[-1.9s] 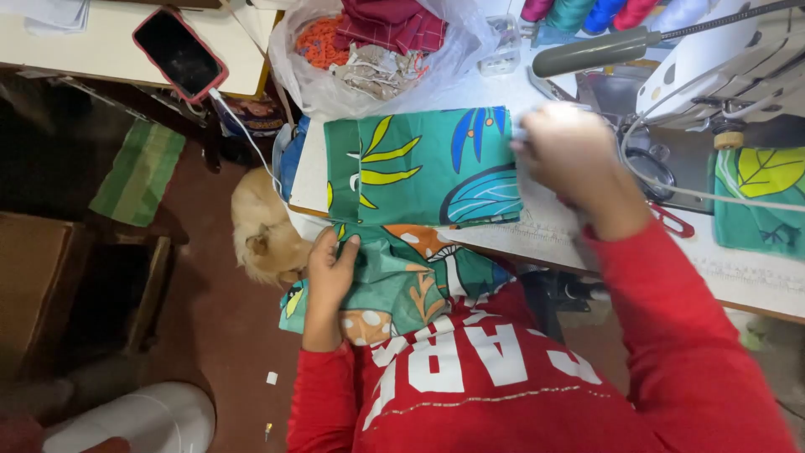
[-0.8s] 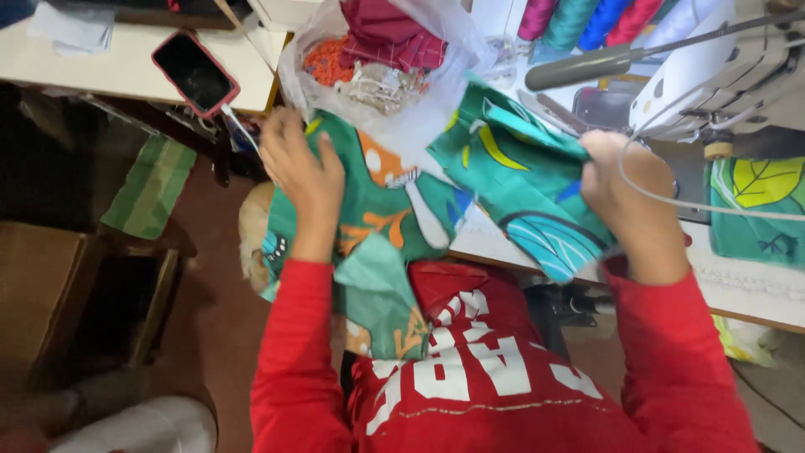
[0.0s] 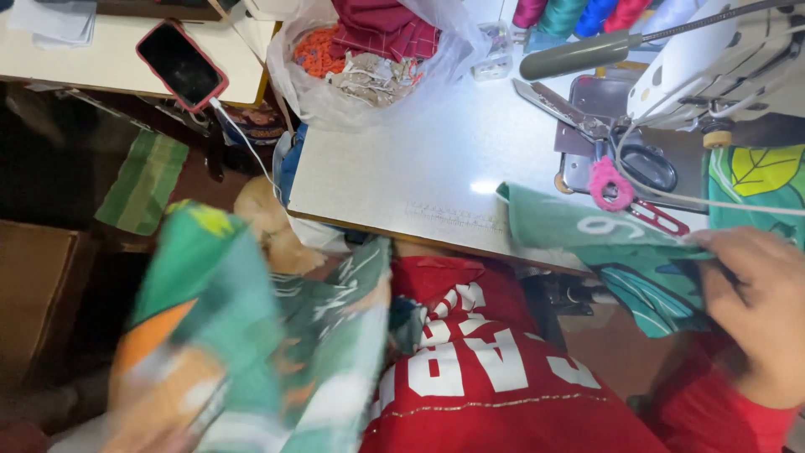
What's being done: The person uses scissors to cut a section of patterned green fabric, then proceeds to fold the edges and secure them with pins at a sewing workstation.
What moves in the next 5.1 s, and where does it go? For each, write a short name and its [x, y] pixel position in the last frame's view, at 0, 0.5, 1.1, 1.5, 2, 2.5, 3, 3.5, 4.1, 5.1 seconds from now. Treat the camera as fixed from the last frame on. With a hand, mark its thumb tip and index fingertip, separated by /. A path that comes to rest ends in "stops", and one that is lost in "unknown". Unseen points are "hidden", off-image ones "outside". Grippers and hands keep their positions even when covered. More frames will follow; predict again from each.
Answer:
small green fabric panel with yellow and blue leaf print: [616, 252] [657, 313] [633, 358] [574, 395] [473, 192] [470, 192] [470, 202] [465, 189] [462, 184] [472, 186]
large green fabric panel with mushroom and butterfly print: [324, 281] [248, 319] [421, 212] [391, 207] [454, 277] [434, 272] stops
right hand: [710, 266]/[686, 243] [762, 354]/[751, 329] [748, 370]/[715, 349] [704, 359]/[671, 345] [499, 161]/[496, 153] [492, 164]/[493, 150] [491, 166]/[497, 154] [518, 155]/[525, 146] [513, 136]/[515, 123] [526, 126]/[525, 129]

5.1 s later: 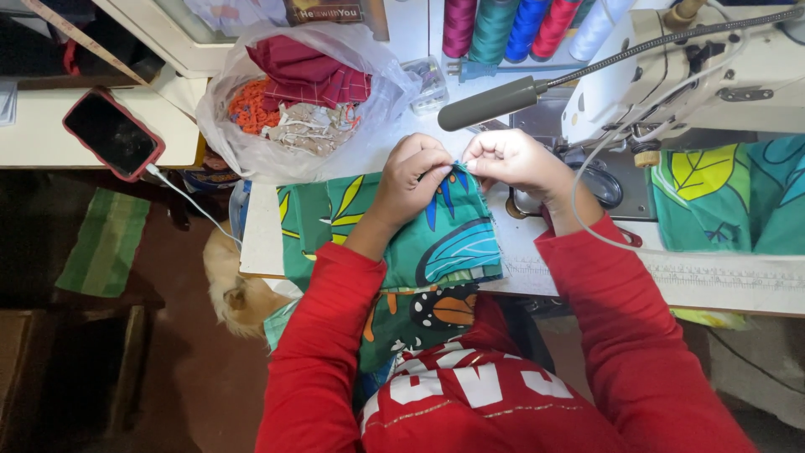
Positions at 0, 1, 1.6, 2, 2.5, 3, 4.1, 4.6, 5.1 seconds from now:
left hand: [451, 161]/[454, 162] [452, 170]/[449, 169] [450, 170]/[449, 156] [452, 171]/[451, 167] [446, 165]/[442, 164] [437, 166]/[437, 162] [443, 198]/[447, 195] [433, 195]/[436, 189] [429, 191]/[430, 185]
right hand: [466, 165]/[465, 167] [459, 161]/[462, 165] [458, 162]/[462, 167] [457, 165]/[460, 171] [467, 176]/[475, 179] [493, 139]/[490, 141] [389, 112]/[394, 112] [464, 165]/[464, 154] [454, 157]/[459, 154]

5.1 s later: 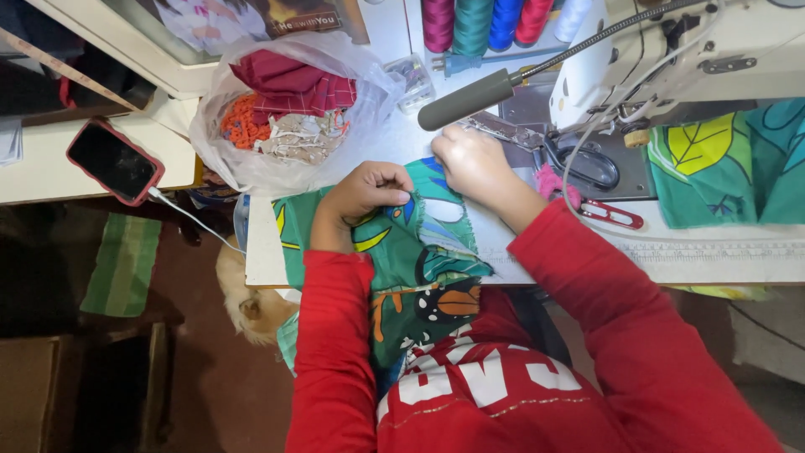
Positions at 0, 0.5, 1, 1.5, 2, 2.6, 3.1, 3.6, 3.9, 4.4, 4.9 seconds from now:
right hand: [437, 159]/[442, 155] [433, 166]/[439, 159] [433, 144]/[439, 142] [457, 147]/[454, 144] [486, 177]/[472, 177] [471, 192]/[473, 174] [487, 247]/[484, 229] [507, 278]/[506, 275] [425, 185]/[431, 184] [270, 109]/[243, 103] [316, 122]/[311, 117]

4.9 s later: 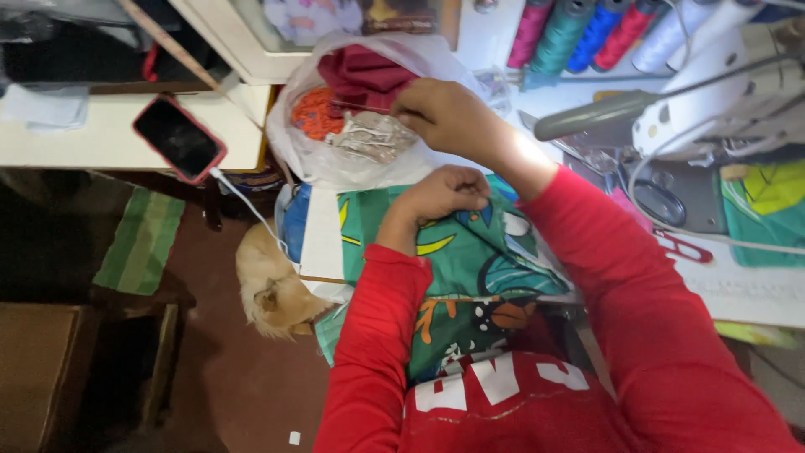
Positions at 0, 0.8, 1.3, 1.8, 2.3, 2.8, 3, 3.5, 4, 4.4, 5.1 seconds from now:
small green fabric panel with yellow and blue leaf print: [463, 252] [481, 266] [190, 336] [461, 275] [465, 249] [463, 249] [465, 250] [466, 251] [472, 238] [464, 227] [457, 220]
large green fabric panel with mushroom and butterfly print: [453, 323] [447, 316] [433, 285] [441, 353] [461, 326] [461, 326] [461, 327] [462, 327] [446, 327] [443, 323] [441, 314]
left hand: [486, 205]/[488, 198] [430, 213]/[423, 204] [64, 431]/[49, 427] [479, 205]/[479, 203] [513, 173]/[517, 172] [517, 173]/[519, 174] [519, 173]/[522, 174] [513, 172]/[514, 171] [443, 204]/[441, 180] [392, 209]/[391, 192] [356, 201]/[355, 184]
right hand: [400, 120]/[395, 115] [506, 184]/[511, 177] [503, 177]/[505, 173] [505, 178]/[503, 168] [514, 173]/[505, 152] [523, 181]/[507, 155] [526, 182]/[508, 155] [513, 182]/[503, 151] [522, 161]/[516, 145] [528, 147]/[522, 138] [522, 146]/[515, 136]

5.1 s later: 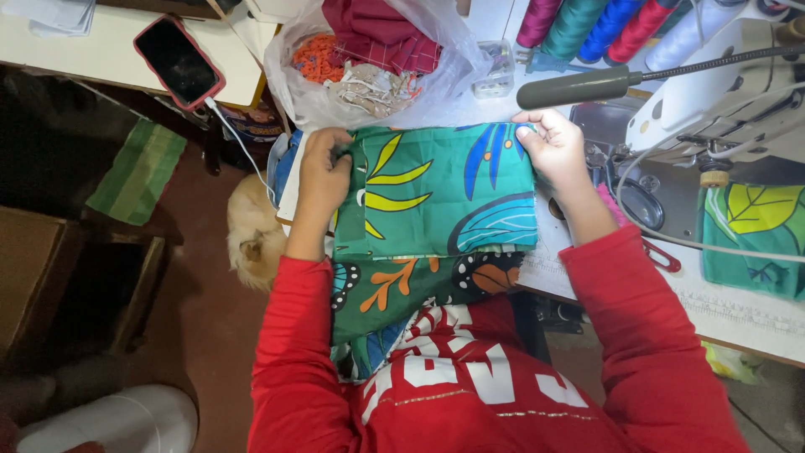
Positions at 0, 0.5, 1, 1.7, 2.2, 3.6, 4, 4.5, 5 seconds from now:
small green fabric panel with yellow and blue leaf print: [440, 191] [438, 192] [440, 195] [441, 196] [440, 196] [431, 195] [430, 195] [433, 196] [448, 210]
left hand: [344, 154]/[346, 136] [369, 156]/[365, 148] [376, 166]/[371, 168] [386, 170]/[382, 166] [368, 159]/[371, 164] [371, 146]/[375, 125] [369, 148]/[372, 137] [363, 148]/[366, 148] [380, 204]/[390, 197]

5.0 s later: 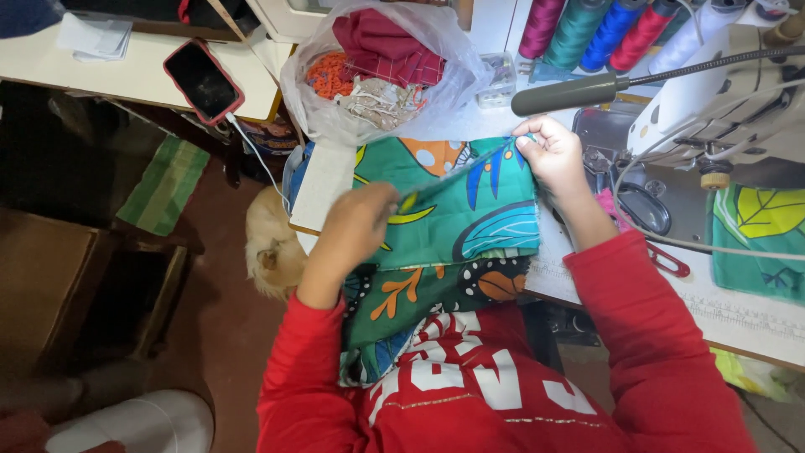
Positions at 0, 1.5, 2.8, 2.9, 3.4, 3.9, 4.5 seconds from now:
small green fabric panel with yellow and blue leaf print: [453, 214] [444, 202] [425, 210] [420, 214] hidden hidden [395, 340]
large green fabric panel with mushroom and butterfly print: [418, 288] [416, 285] [395, 295] [392, 300] [268, 297] [218, 361] hidden
left hand: [387, 208]/[396, 201] [379, 158]/[383, 159] [347, 167]/[337, 174] [341, 173]/[333, 174] [155, 257]/[158, 249] [22, 416]/[16, 387] [314, 250]/[313, 252]
right hand: [517, 137]/[513, 128] [526, 133]/[525, 125] [513, 141]/[512, 134] [510, 147]/[509, 139] [377, 330]/[361, 330] outside [509, 285]/[518, 267]

